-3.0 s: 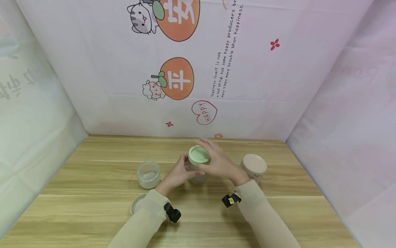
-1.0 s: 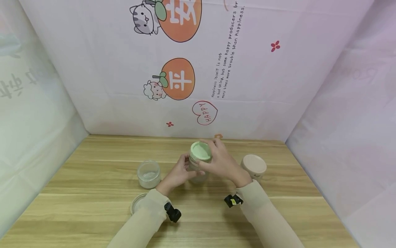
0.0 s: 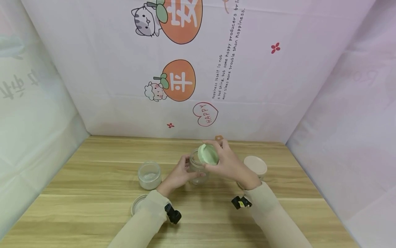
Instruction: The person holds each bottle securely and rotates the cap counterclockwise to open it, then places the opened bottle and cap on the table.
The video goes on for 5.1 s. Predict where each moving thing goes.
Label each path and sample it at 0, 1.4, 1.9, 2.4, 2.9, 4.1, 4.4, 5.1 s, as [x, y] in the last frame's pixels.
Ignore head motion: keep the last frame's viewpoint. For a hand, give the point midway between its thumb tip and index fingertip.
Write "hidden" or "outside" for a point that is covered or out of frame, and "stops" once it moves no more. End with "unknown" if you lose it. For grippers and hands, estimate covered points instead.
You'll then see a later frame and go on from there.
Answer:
green jar lid: [208, 155] [213, 176] [210, 188] [206, 200] [203, 204] [199, 202] stops
right hand: [208, 153] [214, 173] [212, 185] [209, 198] [207, 200] [206, 202] [207, 201] [218, 183]

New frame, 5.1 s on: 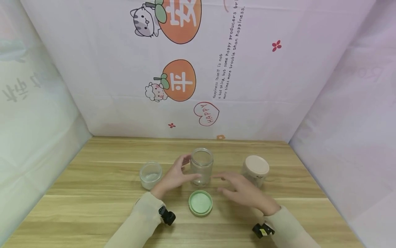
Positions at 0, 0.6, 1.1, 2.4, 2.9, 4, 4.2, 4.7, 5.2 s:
left hand: [200, 164] [199, 159] [214, 162] [252, 174] [254, 174] stops
right hand: [219, 183] [237, 171] [253, 165] [263, 160] [259, 161] [256, 161] unknown

